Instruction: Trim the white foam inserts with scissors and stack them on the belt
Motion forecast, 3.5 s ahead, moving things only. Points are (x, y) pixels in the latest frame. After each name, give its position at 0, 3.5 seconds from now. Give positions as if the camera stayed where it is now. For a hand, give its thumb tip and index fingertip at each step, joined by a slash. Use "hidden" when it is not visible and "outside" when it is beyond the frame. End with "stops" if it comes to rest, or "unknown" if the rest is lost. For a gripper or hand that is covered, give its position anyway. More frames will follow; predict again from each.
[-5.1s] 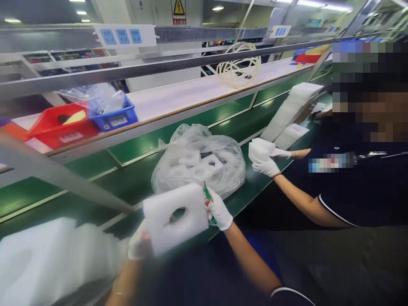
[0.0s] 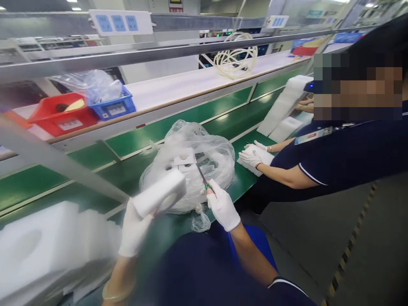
green-handled scissors: (206, 184) (193, 183)
left hand: (155, 206)/(143, 196) (165, 195)/(160, 181)
right hand: (207, 189)/(202, 183) (194, 187)/(191, 182)

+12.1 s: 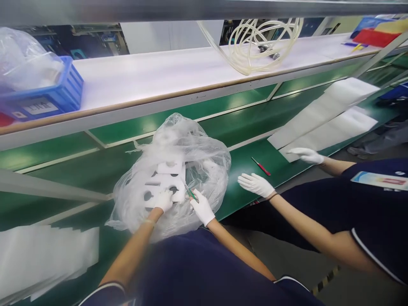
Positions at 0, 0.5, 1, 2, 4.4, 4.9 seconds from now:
green-handled scissors: (191, 193) (172, 216) (131, 267) outside (179, 271) (225, 231)
white foam insert: (171, 190) (154, 214) (119, 263) outside hidden hidden
white foam insert: hidden hidden hidden (52, 296) (163, 188) (142, 210)

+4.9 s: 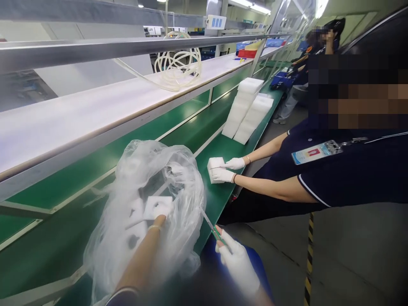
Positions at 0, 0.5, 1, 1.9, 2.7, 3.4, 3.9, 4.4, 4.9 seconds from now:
green-handled scissors: (215, 231) (175, 258) outside hidden hidden outside (173, 290) outside outside
white foam insert: (124, 254) outside outside outside outside hidden hidden hidden hidden
white foam insert: hidden hidden hidden hidden (94, 286) (94, 286) (124, 245) outside outside
right hand: (220, 242)/(214, 228) (185, 271)/(175, 252) outside unknown

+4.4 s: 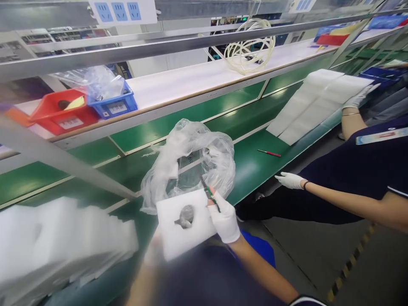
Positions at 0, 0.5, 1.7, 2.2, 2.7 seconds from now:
green-handled scissors: (209, 193) (166, 245) (143, 258) (134, 259) (125, 266)
white foam insert: (186, 221) (154, 231) (138, 244) (132, 240) (121, 242)
left hand: (162, 235)/(174, 216) (144, 268)/(141, 246) (129, 277)/(118, 255) (121, 272)/(110, 256) (109, 275)/(98, 260)
right hand: (210, 202)/(208, 187) (179, 259)/(169, 240) (156, 277)/(146, 253) (151, 280)/(139, 257) (144, 282)/(130, 262)

